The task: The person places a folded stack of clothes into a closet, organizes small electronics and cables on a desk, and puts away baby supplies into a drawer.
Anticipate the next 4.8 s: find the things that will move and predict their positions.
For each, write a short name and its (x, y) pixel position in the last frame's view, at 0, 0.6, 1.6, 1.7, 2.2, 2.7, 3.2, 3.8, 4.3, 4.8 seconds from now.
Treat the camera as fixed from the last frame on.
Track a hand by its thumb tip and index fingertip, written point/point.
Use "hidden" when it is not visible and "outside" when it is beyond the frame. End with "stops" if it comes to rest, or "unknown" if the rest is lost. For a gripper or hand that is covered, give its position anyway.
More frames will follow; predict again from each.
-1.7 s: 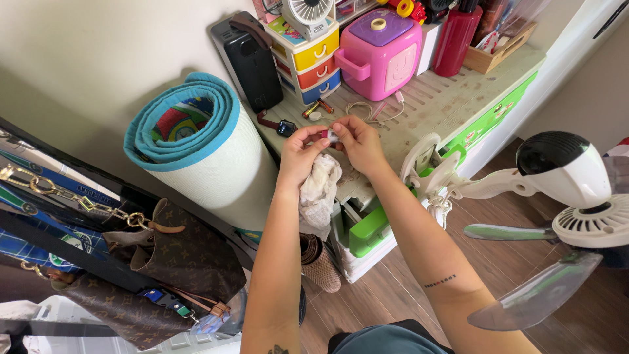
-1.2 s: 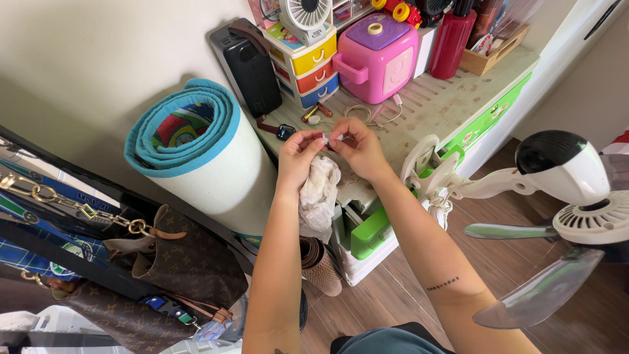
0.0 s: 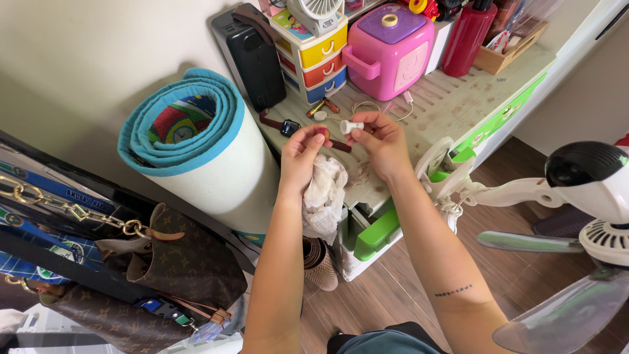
small red and white bottle: (346, 128) (338, 132) (329, 136) (329, 134) (330, 139) (323, 131) (329, 128) (328, 126) (320, 129) (321, 137)
left hand: (322, 137)/(325, 128) (327, 142)/(327, 128) (324, 140)/(323, 128) (323, 139)/(322, 128) (325, 143)/(325, 131) (317, 136)/(316, 125) (324, 135)/(321, 123) (318, 130)/(320, 125) (329, 137)/(325, 119) (338, 140)/(330, 130)
right hand: (354, 132)/(353, 118) (348, 138)/(347, 122) (336, 132)/(334, 124) (334, 134)/(332, 126) (338, 132)/(335, 128) (375, 130)/(375, 117) (356, 114)/(347, 113) (342, 120)/(335, 116) (333, 119)/(322, 124) (334, 134)/(326, 126)

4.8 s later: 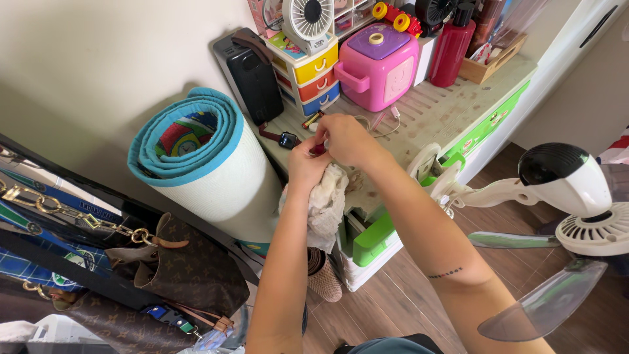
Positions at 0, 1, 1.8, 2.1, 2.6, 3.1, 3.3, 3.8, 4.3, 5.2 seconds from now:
small red and white bottle: (318, 148) (319, 141) (329, 144) (328, 144) (327, 144) (327, 145) (324, 146) (324, 148) (333, 122) (334, 113)
left hand: (336, 151)/(328, 141) (322, 147)/(320, 132) (324, 150)/(324, 140) (323, 149)/(323, 138) (322, 150)/(320, 145) (323, 150)/(320, 143) (324, 151)/(321, 143) (325, 156)/(322, 142) (318, 149)/(311, 132) (307, 154)/(299, 132)
right hand: (331, 144)/(323, 138) (336, 142)/(331, 132) (333, 150)/(330, 138) (332, 149)/(330, 138) (331, 151)/(332, 141) (331, 144)/(327, 131) (333, 143)/(328, 132) (331, 142)/(328, 142) (334, 123)/(337, 116) (317, 127)/(314, 122)

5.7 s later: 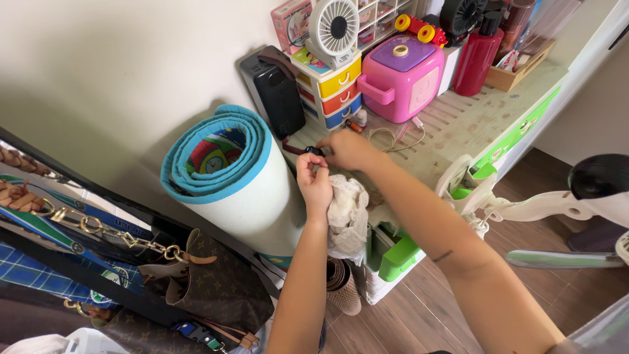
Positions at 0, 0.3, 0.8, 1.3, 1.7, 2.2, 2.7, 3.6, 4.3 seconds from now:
white charging cable: (395, 138) (395, 138) (418, 136) (404, 191) (398, 230) (404, 244) (381, 240) (411, 254) (408, 246)
crumpled white diaper: (347, 214) (342, 216) (342, 218) (353, 241) (349, 266) (367, 276) (356, 286) (381, 308) (377, 298)
left hand: (324, 168)/(318, 161) (319, 172)/(313, 164) (318, 169)/(317, 158) (367, 176)/(363, 166) (357, 199)/(358, 200) (362, 199)/(357, 202) (334, 197)/(338, 197) (366, 226)/(392, 196) (364, 221)/(380, 195)
right hand: (324, 160)/(322, 147) (322, 159)/(329, 152) (378, 146)/(377, 148) (383, 150)/(381, 144) (380, 164)/(380, 159) (377, 180)/(376, 175) (365, 211)/(359, 184) (385, 197)/(373, 199) (383, 248)/(360, 199)

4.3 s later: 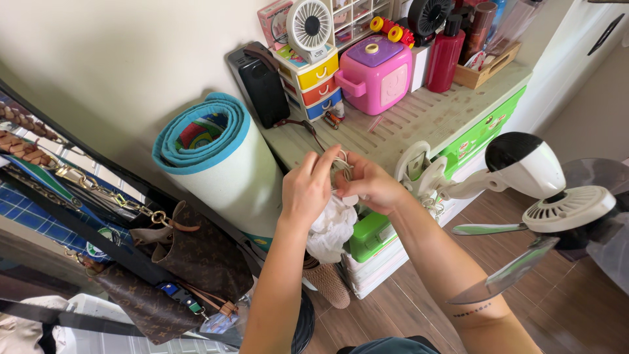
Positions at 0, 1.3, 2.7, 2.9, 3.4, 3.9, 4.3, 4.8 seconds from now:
white charging cable: (342, 168) (313, 147) (386, 127) (386, 127) (386, 127) hidden hidden hidden
crumpled white diaper: (331, 226) (330, 216) (308, 237) (314, 255) (291, 317) outside outside outside
left hand: (326, 169)/(336, 145) (299, 143)/(296, 139) (241, 189)/(245, 184) (229, 221)/(227, 220) (270, 320)/(261, 309) outside outside outside
right hand: (340, 191)/(327, 157) (331, 154)/(324, 142) (330, 230)/(300, 197) (310, 242)/(290, 225) (308, 315)/(261, 303) outside outside outside

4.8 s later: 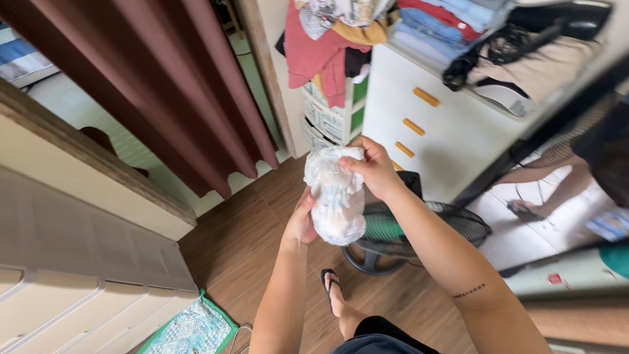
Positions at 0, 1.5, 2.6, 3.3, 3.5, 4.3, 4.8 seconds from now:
crumpled white diaper: (335, 194) (197, 166) (82, 186) (4, 88) outside outside outside
green and white cotton pad pack: hidden outside (41, 161) outside outside outside outside
green and white cotton pad pack: hidden (36, 53) (36, 53) (36, 53) (36, 53) outside outside
left hand: (311, 194)/(325, 172) (219, 179)/(214, 163) (88, 241)/(63, 245) (43, 176)/outside (37, 174)/(4, 155) (45, 155)/(9, 140) outside
right hand: (341, 161)/(349, 155) (235, 148)/(224, 151) (84, 165)/(47, 162) (52, 128)/outside (22, 63)/outside (24, 44)/outside (4, 220)/outside

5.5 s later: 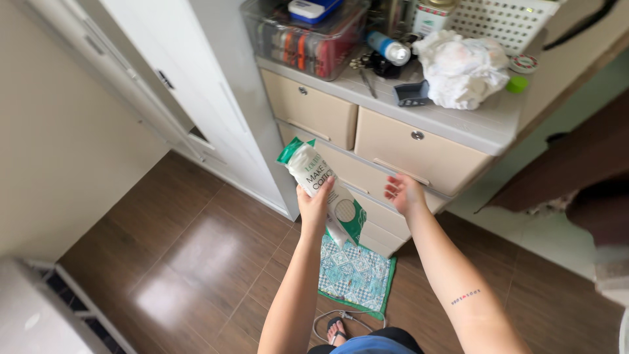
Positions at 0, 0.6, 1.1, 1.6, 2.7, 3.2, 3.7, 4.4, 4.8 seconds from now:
green and white cotton pad pack: (322, 189) (315, 251) (275, 257) (276, 249) (353, 202) (379, 160) (350, 174) (340, 200) (340, 189)
green and white cotton pad pack: (310, 192) (302, 255) (249, 266) (245, 255) (332, 185) (359, 200) (353, 187) hidden hidden
beige plastic drawer: (418, 152) (398, 207) (353, 275) (461, 347) stops
left hand: (329, 180)/(320, 176) (320, 242)/(310, 236) (290, 253)/(271, 245) (296, 253)/(271, 243) (358, 239)/(272, 213) (340, 218)/(336, 188) (352, 214)/(355, 197) (343, 250)/(343, 211) (340, 213)/(338, 182)
right hand: (398, 176)/(396, 177) (364, 223)/(371, 229) (329, 275)/(329, 277) (366, 213)/(349, 191) (368, 171)/(360, 169) (381, 155)/(383, 138) (377, 177)/(369, 151) (345, 197)/(339, 173) (359, 195)/(358, 188)

